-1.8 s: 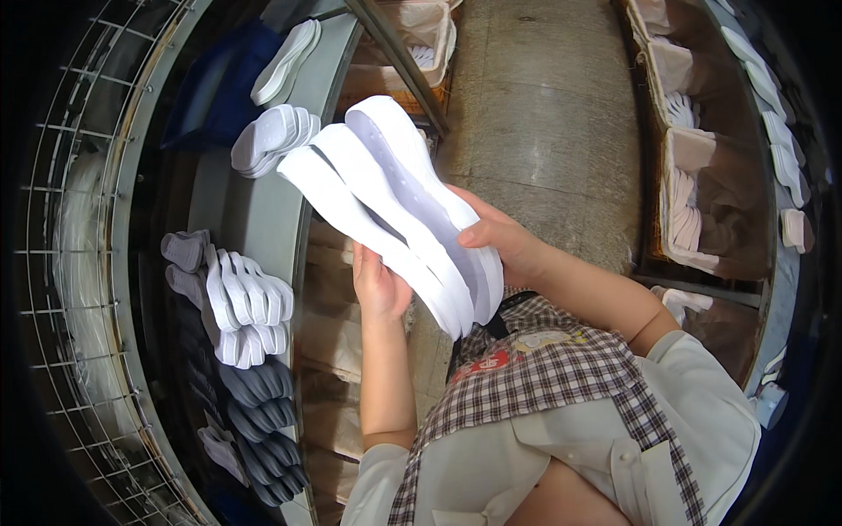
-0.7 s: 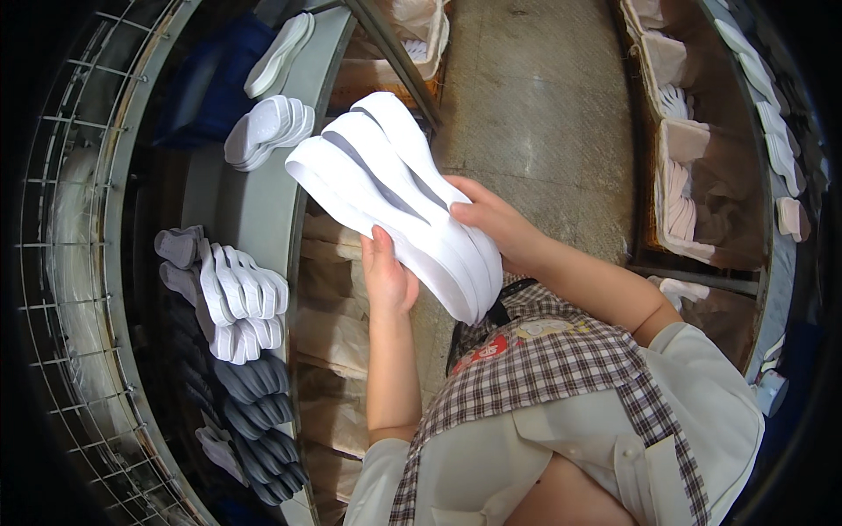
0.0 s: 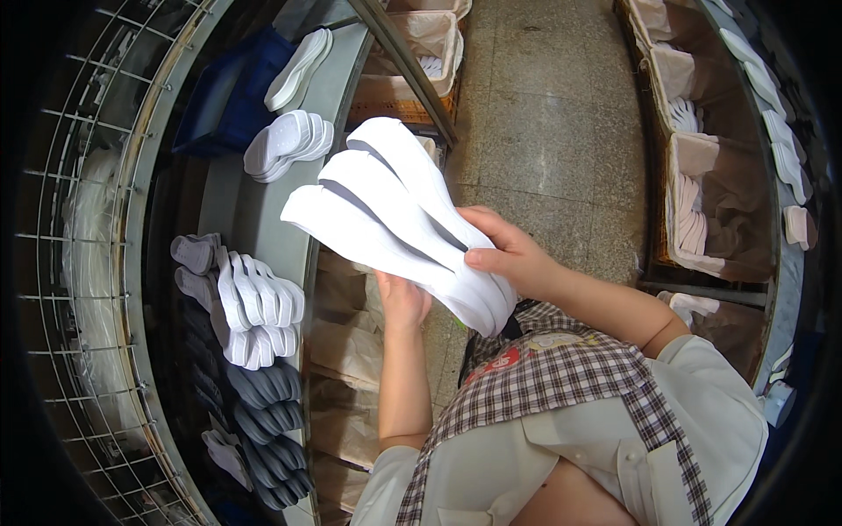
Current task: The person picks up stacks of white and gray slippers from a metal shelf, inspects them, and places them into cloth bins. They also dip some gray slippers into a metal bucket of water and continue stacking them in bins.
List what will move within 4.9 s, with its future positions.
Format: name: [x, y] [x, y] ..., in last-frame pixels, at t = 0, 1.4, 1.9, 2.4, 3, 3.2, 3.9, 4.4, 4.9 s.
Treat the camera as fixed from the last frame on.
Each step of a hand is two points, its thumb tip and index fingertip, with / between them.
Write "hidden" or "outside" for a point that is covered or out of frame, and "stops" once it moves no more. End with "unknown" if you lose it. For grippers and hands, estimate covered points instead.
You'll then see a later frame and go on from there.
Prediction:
stack of white slipper soles: [401, 224] [429, 235] [414, 241] [414, 232] [404, 237] [400, 239] [282, 198] [253, 208] [253, 208]
left hand: [394, 252]/[387, 221] [378, 244]/[363, 219] [404, 244]/[408, 223] [369, 259]/[404, 226] [361, 260]/[376, 246] [392, 244]/[409, 230] [271, 201]/[278, 197] [259, 357]/[245, 351] [268, 370]/[281, 349]
right hand: [466, 258]/[446, 215] [468, 267]/[450, 218] [469, 260]/[450, 230] [506, 213]/[465, 196] [510, 207]/[465, 213] [478, 232]/[445, 222] [482, 256]/[475, 254] [390, 267]/[386, 261] [237, 261]/[252, 270]

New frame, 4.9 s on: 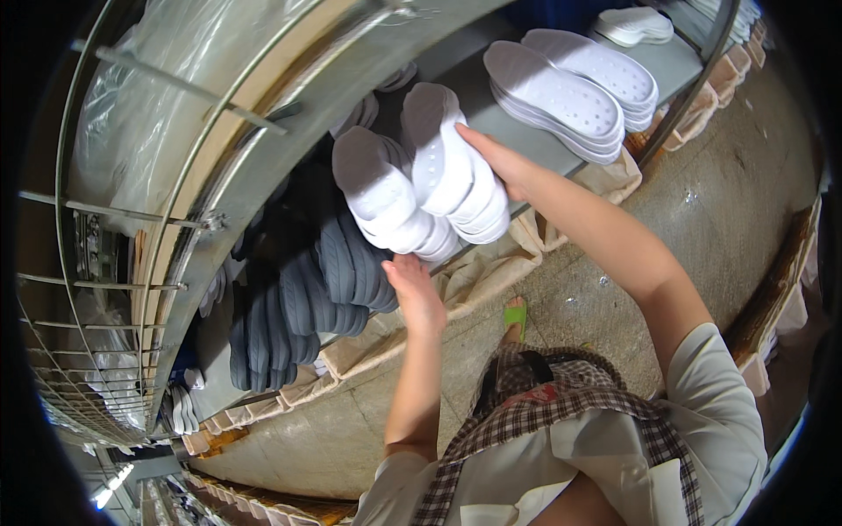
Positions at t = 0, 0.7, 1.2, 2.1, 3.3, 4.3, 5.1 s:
tall stack of white slipper soles: [454, 164] [501, 203] [571, 288] [638, 361] [618, 325] [554, 186] [564, 195]
tall stack of white slipper soles: [391, 200] [427, 229] [495, 286] [538, 185] [570, 209] stops
left hand: [381, 264]/[400, 243] [393, 237]/[421, 218] [503, 306]/[501, 297] [548, 190]/[539, 158] [590, 291]/[601, 282] [553, 194]/[552, 171] [576, 288]/[587, 266]
right hand: [463, 124]/[452, 143] [497, 162]/[489, 180] [597, 275]/[585, 250] [668, 366]/[650, 362] [625, 308]/[615, 289] [594, 332]/[594, 330] [604, 348]/[606, 346]

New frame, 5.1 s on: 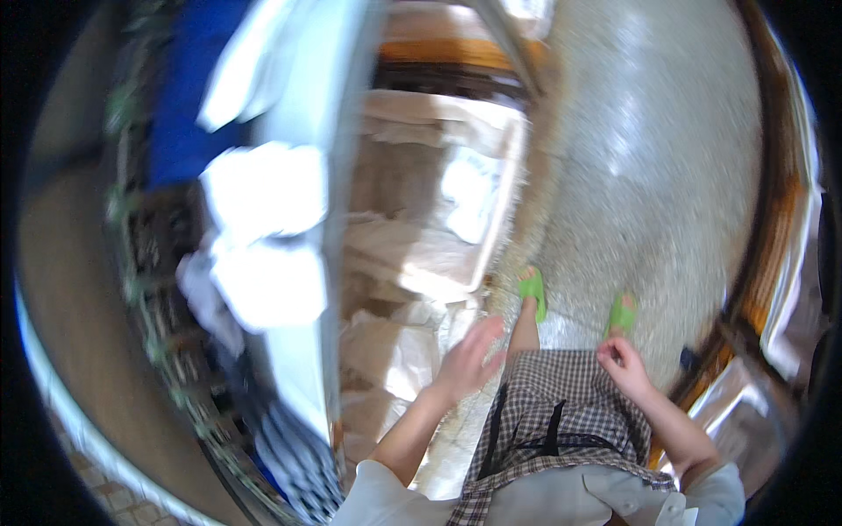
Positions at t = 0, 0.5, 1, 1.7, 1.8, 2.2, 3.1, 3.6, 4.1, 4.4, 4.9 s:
small stack of white slipper soles: [193, 291] [193, 291] [226, 269] outside outside outside outside outside outside outside outside
left hand: [497, 348]/[494, 316] [213, 323]/[219, 317] [223, 267]/[231, 257] outside/[415, 516] outside/[401, 515] outside/[393, 508] [384, 524]/[389, 508] outside/[378, 525] outside/[391, 516] outside/[414, 520] outside/[400, 518]
right hand: [601, 357]/[604, 351] [596, 356]/[598, 352] [533, 413]/[538, 403] outside outside outside outside outside outside outside outside

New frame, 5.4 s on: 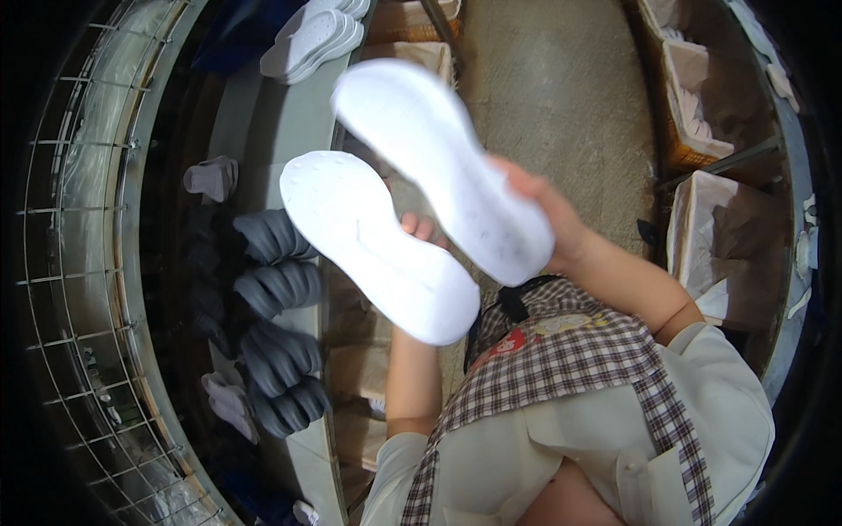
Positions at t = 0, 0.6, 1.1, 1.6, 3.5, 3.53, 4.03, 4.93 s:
small stack of white slipper soles: [414, 210] [410, 206] [404, 202] [322, 114] [299, 100] stops
small stack of white slipper soles: [210, 179] [210, 179] [210, 179] [210, 179] [465, 127] [464, 134] [420, 174] [420, 192]
left hand: [376, 231]/[397, 192] [357, 223]/[386, 184] [379, 215]/[400, 190] [305, 116]/[325, 111] [490, 210]/[461, 160] [503, 220]/[470, 166] [419, 169]/[420, 142] [419, 196]/[420, 174]
right hand: [511, 187]/[462, 174] [511, 182]/[457, 188] [501, 188]/[452, 185] [523, 197]/[515, 186] [569, 104]/[498, 94] [572, 113]/[501, 99] [503, 175]/[471, 135] [459, 178]/[440, 162]

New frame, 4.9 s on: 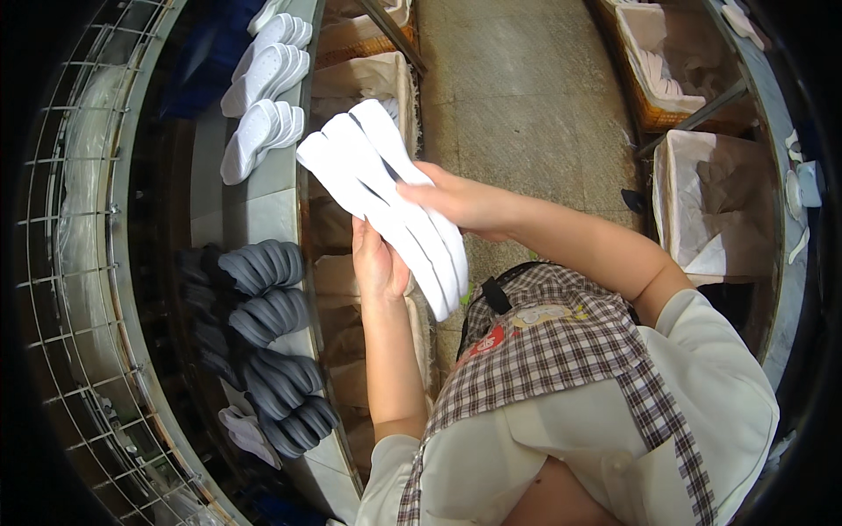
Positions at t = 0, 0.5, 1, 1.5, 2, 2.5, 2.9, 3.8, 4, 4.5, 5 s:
small stack of white slipper soles: [388, 204] [376, 201] [382, 198] [391, 199] [393, 188] [391, 187] [374, 197] [262, 196] [256, 189] [247, 190] [247, 190]
left hand: [376, 211]/[375, 189] [380, 225]/[367, 199] [380, 229]/[369, 206] [383, 199]/[389, 180] [380, 196]/[394, 179] [366, 208]/[384, 179] [333, 232]/[353, 186] [255, 204]/[269, 195] [244, 194]/[255, 187] [185, 288]/[185, 288] [213, 266]/[221, 270]
right hand: [398, 190]/[387, 175] [437, 252]/[411, 191] [451, 253]/[421, 204] [447, 185]/[421, 181] [456, 201]/[429, 168] [474, 189]/[432, 170] [494, 162]/[445, 176] [528, 199]/[518, 200] [527, 207]/[520, 208] [441, 238]/[440, 233] [423, 280]/[424, 274]

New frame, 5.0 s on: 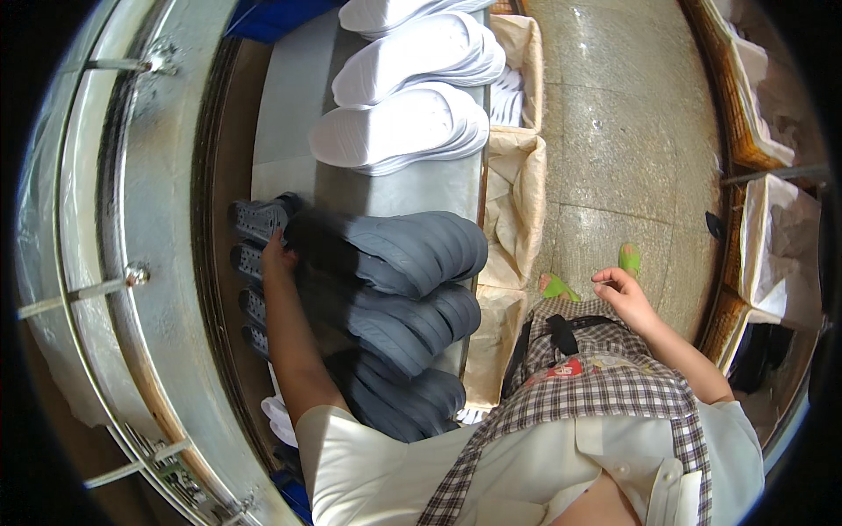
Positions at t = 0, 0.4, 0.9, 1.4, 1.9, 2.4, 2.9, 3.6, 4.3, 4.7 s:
small stack of gray slipper soles: [263, 217] [233, 210] [597, 135] [663, 142] [646, 172] [670, 200] [625, 282] [305, 270] [341, 280] [602, 184]
tall stack of gray slipper soles: [401, 251] [401, 251] [401, 251] [401, 251] [401, 251] [401, 251] [401, 251] [401, 251] [443, 243] [696, 196]
left hand: [278, 228]/[287, 233] [239, 230]/[249, 218] [605, 271]/[564, 222] [669, 190]/[634, 145] [669, 213]/[664, 181] [644, 240]/[631, 196] [587, 290]/[617, 233] [295, 278]/[307, 265] [314, 295]/[326, 262] [626, 219]/[615, 177]
right hand: [598, 289]/[595, 281] [599, 277]/[596, 268] [699, 184]/[624, 150] [746, 264]/[726, 156] [704, 317]/[713, 201] [763, 205]/[708, 167] [673, 287]/[639, 228] [359, 196]/[381, 189] [430, 195]/[399, 223] [722, 183]/[662, 151]

